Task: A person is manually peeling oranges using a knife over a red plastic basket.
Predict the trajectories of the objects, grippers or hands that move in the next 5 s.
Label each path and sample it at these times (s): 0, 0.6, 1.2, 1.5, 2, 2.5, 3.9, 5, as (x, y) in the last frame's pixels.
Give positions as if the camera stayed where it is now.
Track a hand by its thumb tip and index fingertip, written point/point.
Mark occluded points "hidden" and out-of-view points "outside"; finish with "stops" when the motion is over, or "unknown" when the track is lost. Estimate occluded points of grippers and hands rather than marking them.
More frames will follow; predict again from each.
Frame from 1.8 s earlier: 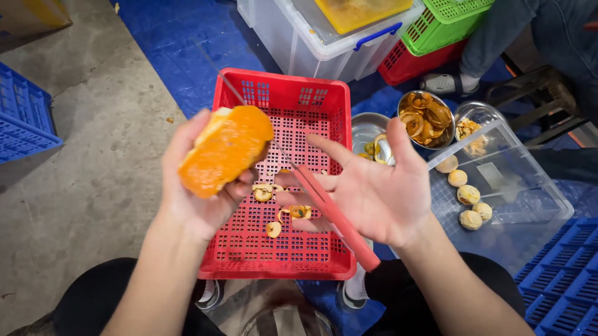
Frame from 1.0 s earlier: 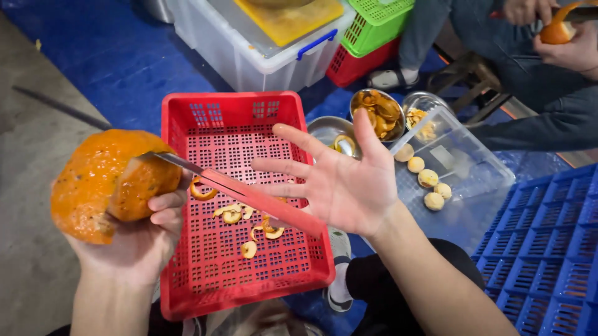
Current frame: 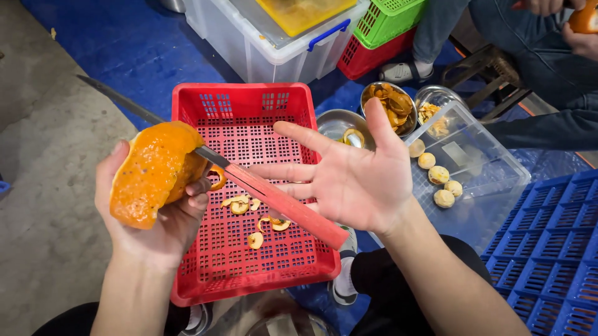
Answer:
orange: (161, 173) (174, 176) (197, 173) (197, 185) (178, 204) (180, 209) (194, 195) (196, 210)
knife with red handle: (217, 160) (229, 166) (238, 161) (237, 171) (230, 192) (233, 187) stops
long strip of orange peel: (145, 182) (171, 188) (253, 196) (253, 201) (241, 232) (247, 237) (260, 226) (259, 244)
left hand: (123, 145)/(180, 144) (138, 149)/(183, 143) (188, 169)/(174, 151) (193, 190)/(178, 150) (183, 225)/(191, 159) (181, 233)/(189, 161) (194, 191)/(211, 167) (191, 227)/(216, 180)
right hand: (374, 95)/(276, 127) (359, 109)/(264, 140) (273, 189)/(253, 145) (271, 200)/(255, 144) (273, 220)/(262, 147) (278, 216)/(259, 156) (275, 210)/(254, 150) (280, 217)/(255, 159)

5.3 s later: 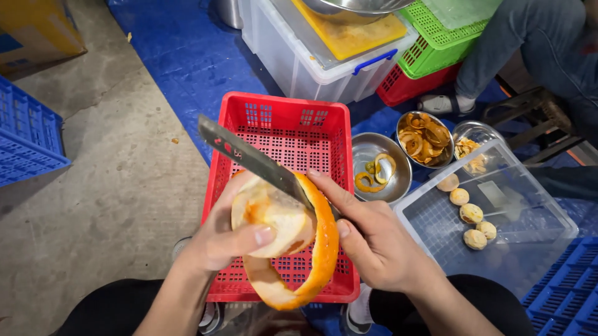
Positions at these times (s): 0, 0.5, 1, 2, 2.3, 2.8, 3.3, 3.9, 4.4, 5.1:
orange: (274, 217) (280, 185) (262, 186) (218, 166) (216, 170) (268, 176) (226, 159) (196, 153) (199, 154) (250, 171)
knife with red handle: (304, 191) (309, 172) (304, 180) (255, 146) (252, 150) (305, 185) (335, 225) (338, 219) (317, 186) (307, 188)
long strip of orange peel: (324, 257) (314, 228) (279, 208) (199, 191) (206, 192) (324, 222) (274, 184) (258, 178) (259, 179) (300, 211)
left hand: (269, 231)/(290, 188) (273, 167)/(296, 170) (247, 153)/(273, 165) (170, 167)/(234, 143) (177, 145)/(225, 154) (264, 168)/(269, 164) (207, 138)/(231, 152) (168, 130)/(208, 146) (171, 129)/(212, 148) (234, 155)/(256, 159)
right hand: (339, 225)/(315, 171) (338, 200)/(321, 154) (365, 156)/(340, 141) (482, 124)/(393, 96) (504, 118)/(401, 97) (317, 223)/(308, 163) (304, 241)/(319, 164) (343, 234)/(338, 187) (327, 202)/(338, 154) (334, 215)/(329, 150)

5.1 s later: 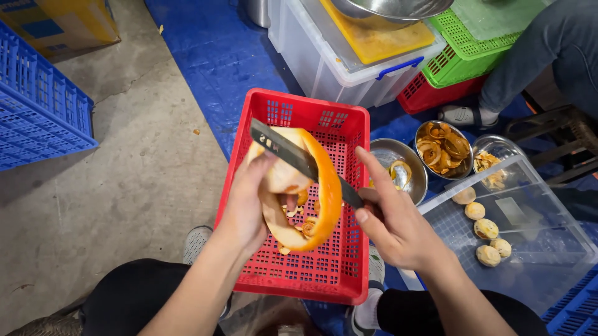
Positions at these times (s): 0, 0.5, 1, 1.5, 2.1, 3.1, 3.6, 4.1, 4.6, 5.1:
orange: (282, 163) (288, 169) (299, 180) (290, 180) (300, 203) (292, 177) (299, 197) (304, 197) (313, 184) (310, 181)
knife with red handle: (336, 184) (322, 199) (319, 198) (318, 190) (322, 191) (314, 185) (323, 179) (328, 182) (351, 159) (329, 155)
long strip of orange peel: (328, 205) (334, 222) (339, 237) (334, 233) (349, 245) (335, 239) (345, 252) (346, 255) (361, 250) (346, 249)
left hand: (271, 146)/(288, 153) (291, 179)/(304, 161) (301, 195)/(307, 154) (296, 193)/(291, 152) (302, 225)/(309, 163) (315, 193)/(308, 165) (311, 220)/(313, 158) (314, 233)/(316, 171) (325, 217)/(321, 153) (325, 183)/(331, 167)
right hand: (361, 212)/(361, 149) (358, 235)/(364, 172) (356, 238)/(357, 166) (353, 228)/(353, 162) (363, 230)/(348, 166) (353, 225)/(346, 164) (359, 226)/(344, 164) (367, 226)/(347, 166) (371, 202)/(342, 171) (365, 204)/(348, 161)

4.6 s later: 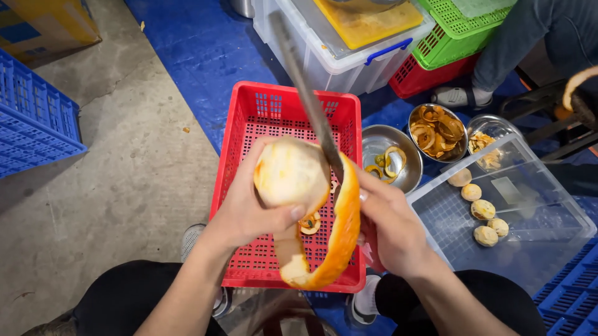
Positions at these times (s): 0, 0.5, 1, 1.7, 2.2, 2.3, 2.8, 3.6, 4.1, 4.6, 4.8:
orange: (291, 177) (290, 175) (285, 174) (282, 175) (295, 165) (292, 168) (284, 170) (289, 183) (294, 185) (288, 175) (285, 174)
knife with red handle: (329, 149) (306, 147) (305, 165) (307, 158) (320, 153) (313, 159) (307, 175) (311, 168) (316, 161) (309, 172) (306, 174)
long strip of orange peel: (342, 243) (329, 242) (320, 232) (330, 220) (329, 209) (325, 207) (323, 224) (334, 226) (331, 227) (323, 222) (324, 226)
left hand: (304, 211)/(299, 145) (303, 176)/(312, 159) (303, 191)/(300, 152) (301, 203)/(301, 146) (312, 196)/(309, 151) (311, 194)/(311, 152) (305, 184)/(295, 156) (308, 210)/(297, 153) (308, 214)/(293, 143) (308, 191)/(303, 172) (308, 193)/(299, 156)
right hand: (351, 193)/(322, 162) (345, 195)/(328, 151) (339, 205)/(326, 149) (347, 206)/(329, 153) (349, 195)/(335, 144) (344, 199)/(335, 145) (340, 211)/(332, 150) (346, 213)/(332, 154) (349, 206)/(328, 154) (339, 207)/(323, 152) (339, 209)/(322, 152)

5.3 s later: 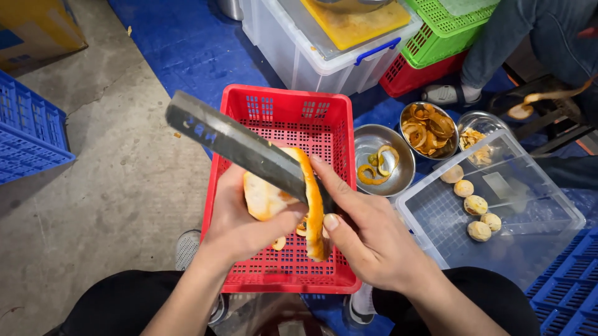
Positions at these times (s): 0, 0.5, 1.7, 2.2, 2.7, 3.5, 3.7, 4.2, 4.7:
orange: (275, 189) (274, 192) (262, 184) (299, 219) (236, 162) (273, 179) (274, 176) (275, 173) (278, 180)
knife with red handle: (294, 179) (296, 178) (347, 148) (357, 149) (391, 132) (454, 75) (488, 55) (320, 162) (303, 176)
long strip of orange peel: (315, 222) (317, 223) (329, 193) (338, 166) (285, 158) (429, 123) (447, 116) (430, 133) (430, 133)
left hand: (305, 204)/(291, 164) (303, 213)/(291, 163) (246, 175)/(295, 173) (304, 243)/(322, 201) (218, 145)/(246, 140) (270, 160)/(286, 164) (269, 160)/(287, 163) (257, 173)/(281, 149) (282, 167)/(286, 154)
right hand: (328, 216)/(317, 154) (331, 215)/(316, 156) (371, 153)/(348, 173) (363, 148)/(360, 164) (373, 176)/(408, 119) (437, 120)/(483, 62) (457, 100)/(536, 43) (341, 176)/(335, 132) (318, 195)/(311, 145)

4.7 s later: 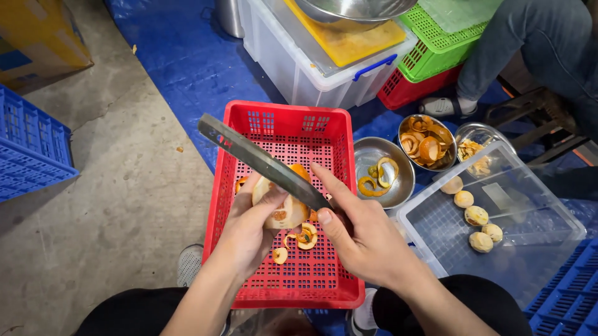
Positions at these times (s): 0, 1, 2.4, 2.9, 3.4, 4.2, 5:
knife with red handle: (306, 194) (305, 199) (308, 170) (298, 201) (299, 198) (300, 188) (282, 208)
left hand: (286, 185)/(290, 172) (309, 208)/(287, 167) (319, 226)/(295, 174) (295, 200)/(285, 168) (301, 211)/(285, 173) (298, 222)/(269, 167) (267, 187)/(286, 164)
right hand: (322, 213)/(314, 163) (323, 223)/(317, 167) (337, 205)/(316, 173) (326, 224)/(311, 176) (320, 225)/(314, 173) (322, 220)/(313, 171) (317, 245)/(320, 180)

